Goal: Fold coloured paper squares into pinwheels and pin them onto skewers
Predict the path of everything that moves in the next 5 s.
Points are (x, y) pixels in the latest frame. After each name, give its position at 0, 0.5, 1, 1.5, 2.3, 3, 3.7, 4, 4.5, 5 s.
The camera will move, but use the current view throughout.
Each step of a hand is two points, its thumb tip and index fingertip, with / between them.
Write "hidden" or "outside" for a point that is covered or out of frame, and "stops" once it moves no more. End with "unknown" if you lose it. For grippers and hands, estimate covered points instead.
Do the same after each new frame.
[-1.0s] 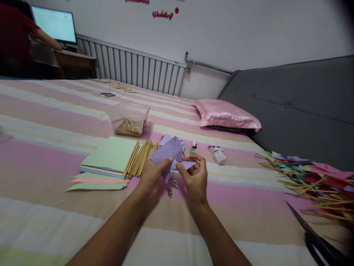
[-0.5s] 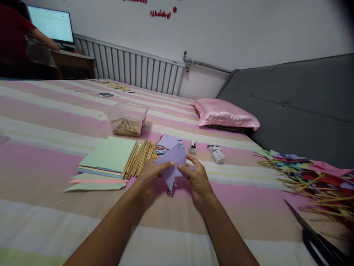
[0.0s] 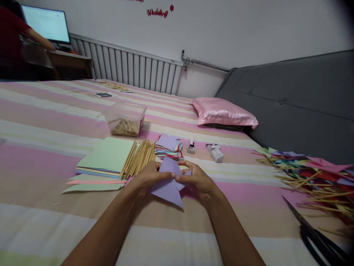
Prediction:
purple paper pinwheel: (172, 180) (172, 174) (168, 169) (170, 171) (163, 158) (164, 157) (168, 158) (168, 157) (167, 158) (170, 161)
left hand: (177, 175)/(174, 176) (174, 171)/(173, 170) (171, 165)/(169, 164) unknown
right hand: (176, 180)/(175, 164) (177, 171)/(179, 158) (177, 166)/(178, 167) (175, 169)/(178, 172) (180, 166)/(177, 159) (167, 170)/(166, 171) (174, 163)/(173, 167) (173, 163)/(173, 167) (173, 163)/(181, 160) (174, 165)/(180, 155)

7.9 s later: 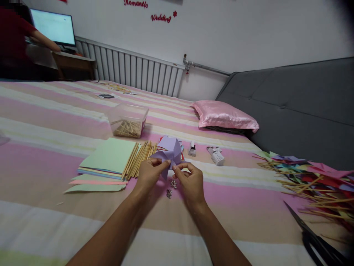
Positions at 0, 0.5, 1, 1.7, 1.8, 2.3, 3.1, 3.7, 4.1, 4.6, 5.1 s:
purple paper pinwheel: (169, 158) (171, 159) (171, 159) (162, 155) (163, 155) stops
left hand: (171, 162)/(169, 166) (173, 162)/(170, 168) (173, 163)/(168, 169) (162, 159)/(160, 164) (162, 159)/(160, 164) (164, 159)/(160, 166) (164, 159)/(161, 166) stops
right hand: (173, 166)/(175, 170) (174, 166)/(176, 171) (173, 167)/(174, 171) (174, 184)/(168, 178) (173, 183)/(168, 181) (174, 187)/(168, 185) (178, 181)/(173, 179) (178, 182)/(173, 177) (178, 182)/(172, 179) (176, 182)/(170, 181) (181, 177)/(175, 176)

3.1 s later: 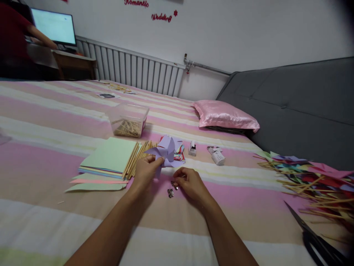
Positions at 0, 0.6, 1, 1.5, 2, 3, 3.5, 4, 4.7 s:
purple paper pinwheel: (165, 155) (166, 155) (166, 155) (165, 155) (165, 156) (166, 156) (166, 155) (166, 156) (173, 157)
silver thumbtack: hidden hidden hidden hidden hidden hidden (178, 177) (187, 167) (173, 165)
left hand: (165, 158)/(161, 165) (165, 158)/(161, 165) (165, 158)/(162, 165) (165, 158)/(162, 165) (166, 158)/(163, 164) (167, 158)/(164, 164) (166, 158)/(164, 164) (166, 158)/(163, 164) (175, 162)/(167, 170)
right hand: (178, 180)/(173, 178) (178, 182)/(174, 177) (178, 182)/(172, 178) (177, 181)/(171, 181) (182, 176)/(176, 176) (185, 176)/(179, 177) (180, 179)/(177, 177) (189, 167)/(186, 168) (177, 166)/(174, 166)

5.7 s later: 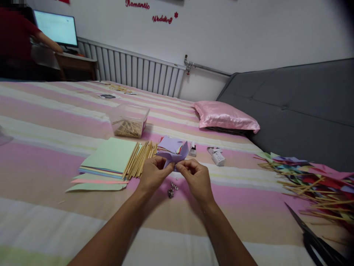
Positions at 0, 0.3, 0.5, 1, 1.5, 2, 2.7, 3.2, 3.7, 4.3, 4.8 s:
purple paper pinwheel: (174, 158) (175, 159) (176, 159) (177, 162) (177, 163) (180, 163) (180, 163) (184, 163) (182, 164) (182, 163) (205, 154)
left hand: (177, 164)/(171, 171) (176, 165)/(173, 167) (175, 165)/(173, 167) (176, 166)/(175, 167) (178, 166)/(176, 165) (182, 168)/(178, 170) (183, 170)/(178, 169) (146, 157)/(144, 158) (143, 162)/(138, 166) (139, 162)/(137, 167) (164, 158)/(164, 160)
right hand: (178, 164)/(177, 167) (178, 164)/(181, 166) (178, 164)/(183, 158) (177, 165)/(174, 161) (177, 165)/(174, 160) (179, 165)/(177, 162) (179, 166)/(178, 163) (184, 163)/(184, 162) (183, 165)/(183, 163) (183, 164)/(183, 163) (205, 156)/(205, 155)

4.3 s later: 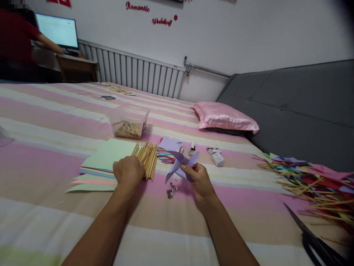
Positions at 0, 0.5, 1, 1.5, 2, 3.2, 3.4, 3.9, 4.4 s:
purple paper pinwheel: (181, 164) (203, 155) (205, 155) (196, 163) (182, 167) (180, 166) (180, 166) (181, 165) (178, 166)
wooden skewer: hidden (174, 154) (178, 159) (173, 157) (172, 157) (171, 161) (171, 161) (171, 162) (170, 159)
left hand: (139, 163)/(137, 168) (163, 159)/(163, 161) (169, 161)/(169, 163) (169, 161)/(173, 160) (165, 162)/(173, 157) (163, 165)/(175, 160) (163, 164)/(174, 161) (167, 164)/(170, 169) (162, 163)/(173, 160)
right hand: (182, 165)/(182, 163) (204, 157)/(204, 156) (203, 156)/(203, 155) (197, 162)/(195, 163) (190, 165)/(188, 163) (188, 164)/(185, 163) stops

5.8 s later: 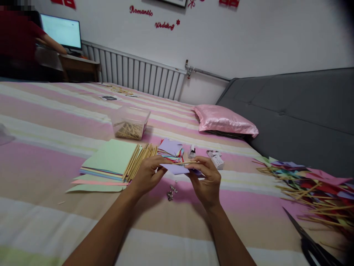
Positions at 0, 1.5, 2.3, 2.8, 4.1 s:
purple paper pinwheel: (180, 169) (191, 166) (185, 152) (184, 147) (188, 154)
wooden skewer: (172, 164) (171, 169) (168, 161) (167, 158) (171, 163)
left hand: (166, 166)/(176, 166) (176, 169)/(178, 175) (169, 163)/(172, 165) (169, 161)/(167, 167) (169, 166)/(171, 171)
right hand: (188, 168)/(186, 167) (190, 167)/(198, 163) (201, 158)/(202, 160) (192, 160)/(191, 161) (203, 156)/(207, 152)

